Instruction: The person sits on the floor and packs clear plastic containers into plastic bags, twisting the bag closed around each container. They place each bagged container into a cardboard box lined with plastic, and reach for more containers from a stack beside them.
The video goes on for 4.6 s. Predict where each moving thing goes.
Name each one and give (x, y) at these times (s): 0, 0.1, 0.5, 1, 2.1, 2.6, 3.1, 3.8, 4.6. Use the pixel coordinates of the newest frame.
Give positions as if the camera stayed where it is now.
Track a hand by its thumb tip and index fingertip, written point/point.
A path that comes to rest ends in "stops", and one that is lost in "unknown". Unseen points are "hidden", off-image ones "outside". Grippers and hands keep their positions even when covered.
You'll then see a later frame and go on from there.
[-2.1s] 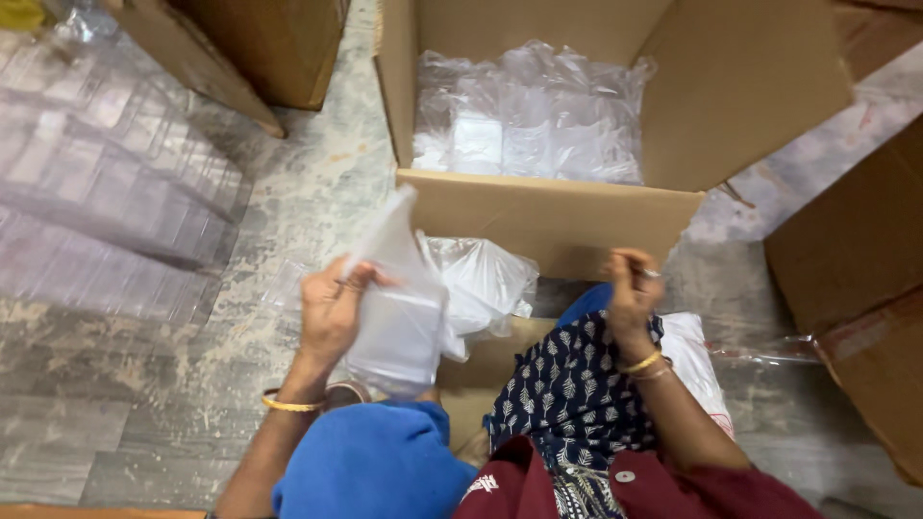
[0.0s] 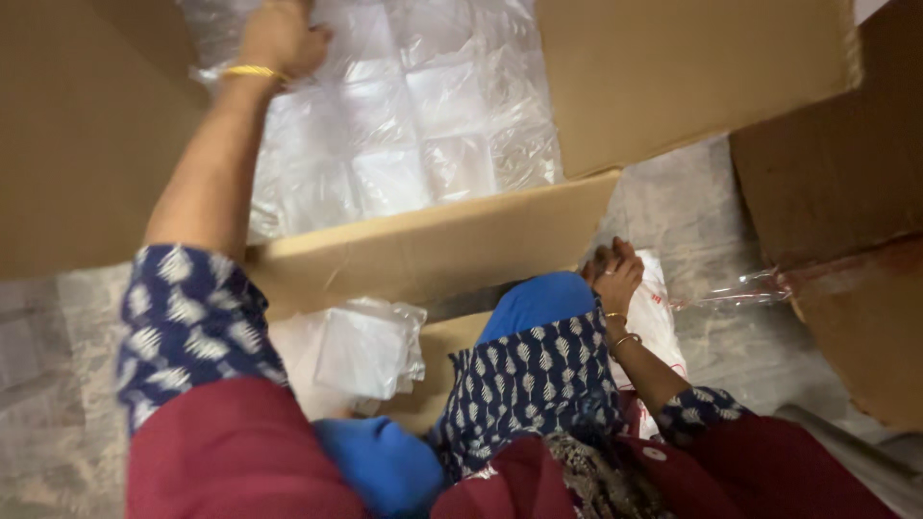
bagged clear plastic container: (363, 350) (363, 350) (378, 330) (296, 154) (268, 189) (273, 194) stops
bagged clear plastic container: hidden hidden hidden (366, 353) (366, 353) (366, 353) (366, 353) (379, 347) (218, 104)
right hand: (584, 255)/(605, 236) (586, 251)/(610, 232) (593, 238)/(612, 218) (596, 237)/(611, 218) (595, 246)/(614, 227) (592, 249)/(611, 229) (591, 250)/(608, 230) (588, 236)/(605, 219) (591, 239)/(606, 221)

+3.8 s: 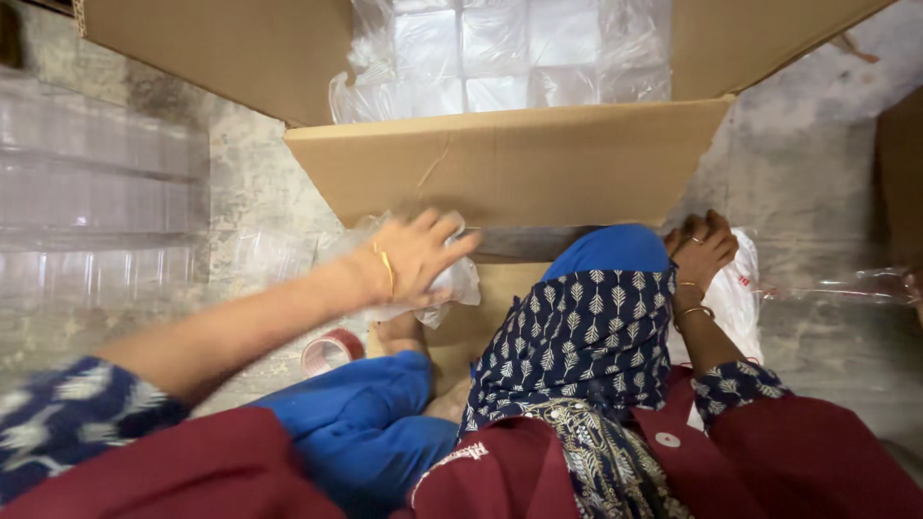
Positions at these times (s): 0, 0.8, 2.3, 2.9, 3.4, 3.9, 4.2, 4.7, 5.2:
bagged clear plastic container: (433, 271) (340, 23) (365, 52) stops
bagged clear plastic container: hidden (409, 257) (443, 254) (379, 307) (369, 114) outside outside stops
bagged clear plastic container: hidden (430, 309) (430, 309) (430, 309) (430, 309) (430, 309) (430, 309) (438, 287) outside
left hand: (439, 285)/(471, 234) (366, 80)/outside (432, 281)/(458, 232) (341, 339)/(384, 244) unknown
right hand: (669, 226)/(693, 211) (671, 229)/(694, 213) (695, 204)/(732, 198) (687, 213)/(721, 203) (681, 222)/(720, 206) (675, 229)/(702, 214) (671, 225)/(697, 210) (684, 217)/(709, 203) (682, 219)/(706, 205)

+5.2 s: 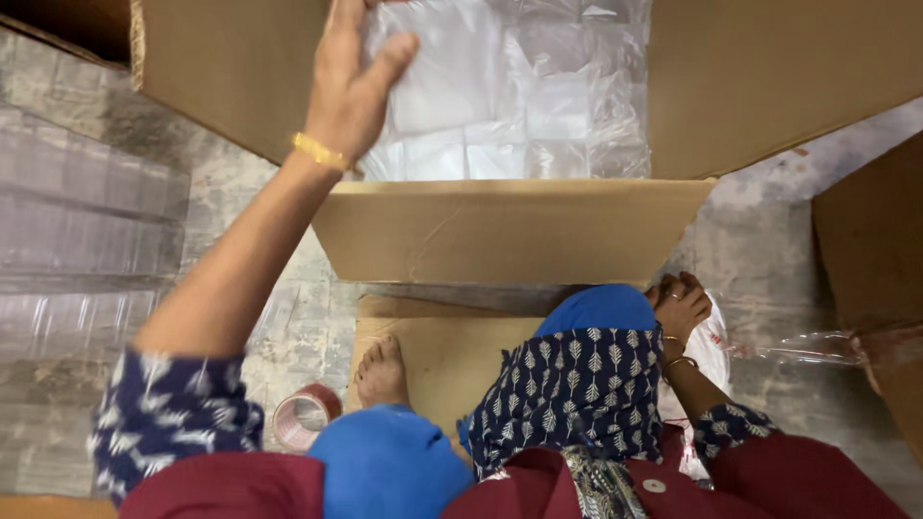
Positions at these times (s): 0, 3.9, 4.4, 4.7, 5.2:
bagged clear plastic container: (433, 65) hidden hidden hidden outside
right hand: (650, 281)/(670, 269) (658, 312)/(679, 294) (671, 321)/(695, 304) (661, 311)/(690, 299) (650, 267)/(674, 257)

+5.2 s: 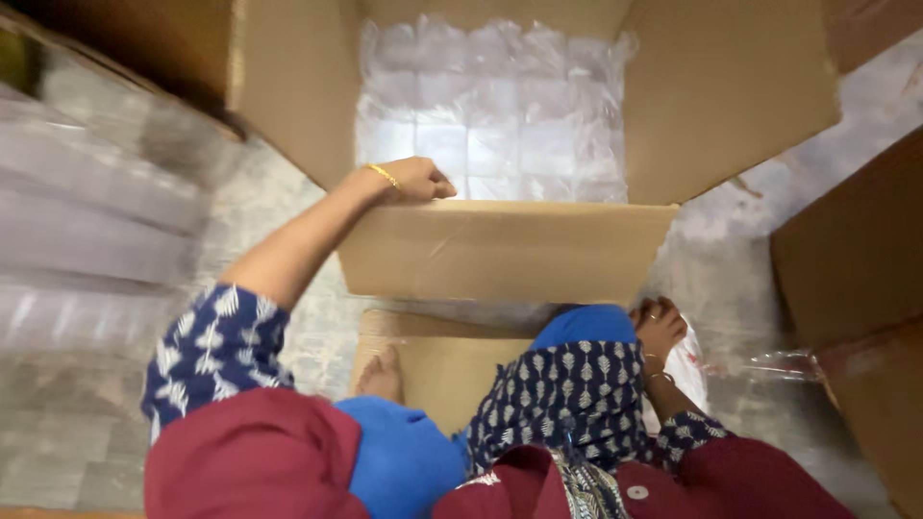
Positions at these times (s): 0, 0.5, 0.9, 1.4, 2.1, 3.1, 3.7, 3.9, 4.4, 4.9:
thin translucent plastic bag: hidden hidden hidden (661, 346) (661, 346) (650, 344) (694, 340) (716, 367) (659, 408) (559, 428)
left hand: (447, 194)/(443, 178) (428, 243)/(428, 187) (441, 351)/(447, 323) (427, 351)/(431, 333) (415, 351)/(421, 337) (418, 355)/(424, 341) (367, 273)/(373, 259) (333, 203)/(342, 187) (554, 394)/(617, 336) (526, 336)/(556, 278)
right hand: (631, 300)/(652, 291) (652, 289)/(659, 281) (591, 329)/(618, 294) (509, 420)/(521, 377) (639, 323)/(696, 299) (639, 322)/(679, 308) (714, 312)/(729, 304) (746, 325)/(760, 336) (631, 371)/(644, 371) (555, 310)/(573, 303)

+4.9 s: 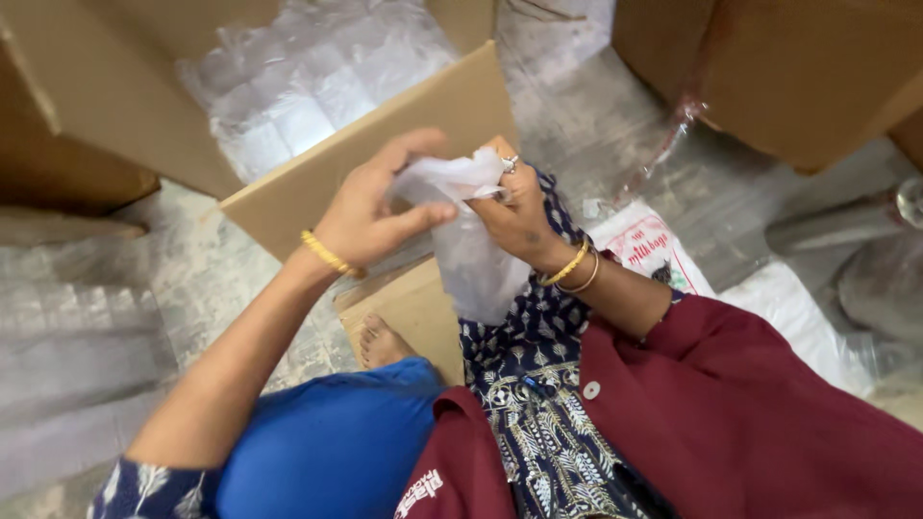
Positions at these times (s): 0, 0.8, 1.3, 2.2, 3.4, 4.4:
thin translucent plastic bag: (473, 231) (431, 226) (415, 250) (412, 252) (420, 257) (416, 270)
left hand: (438, 208)/(430, 148) (426, 178)/(429, 174) (397, 151)/(386, 145) (419, 171)/(406, 174) (404, 170)/(394, 153) (405, 167)/(403, 172)
right hand: (461, 186)/(470, 170) (477, 127)/(480, 128) (449, 145)/(468, 126) (443, 153)/(467, 130) (434, 160)/(446, 156) (440, 152)/(449, 151)

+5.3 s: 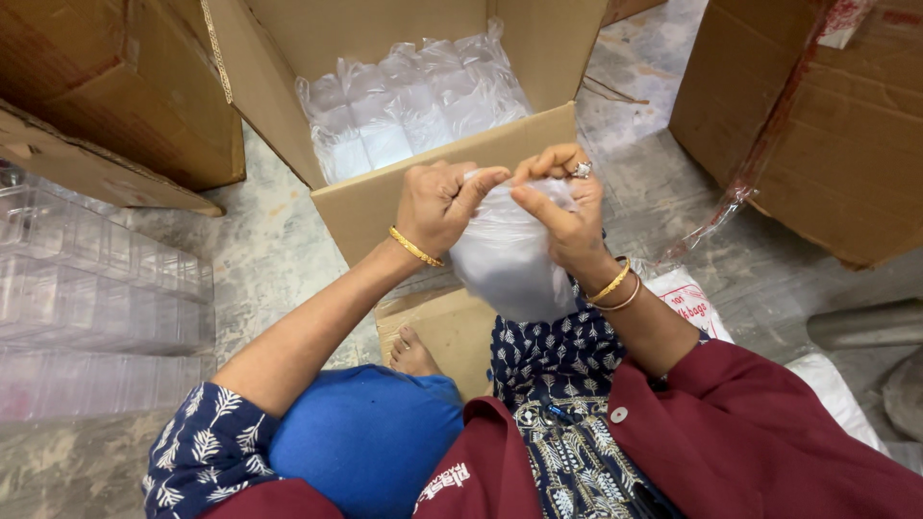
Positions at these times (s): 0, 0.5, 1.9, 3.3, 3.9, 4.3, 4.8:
thin translucent plastic bag: (512, 248) (511, 256) (533, 270) (506, 253) (498, 257) (511, 253) (505, 263)
left hand: (498, 174)/(497, 179) (505, 189)/(491, 200) (497, 223)/(496, 217) (493, 197)/(477, 228) (483, 196)/(480, 200) (472, 194)/(470, 183) (477, 190)/(461, 198)
right hand: (523, 190)/(543, 174) (526, 179)/(529, 179) (548, 210)/(576, 176) (529, 195)/(543, 191) (533, 191)/(540, 182) (520, 192)/(536, 179) (516, 220)/(522, 177)

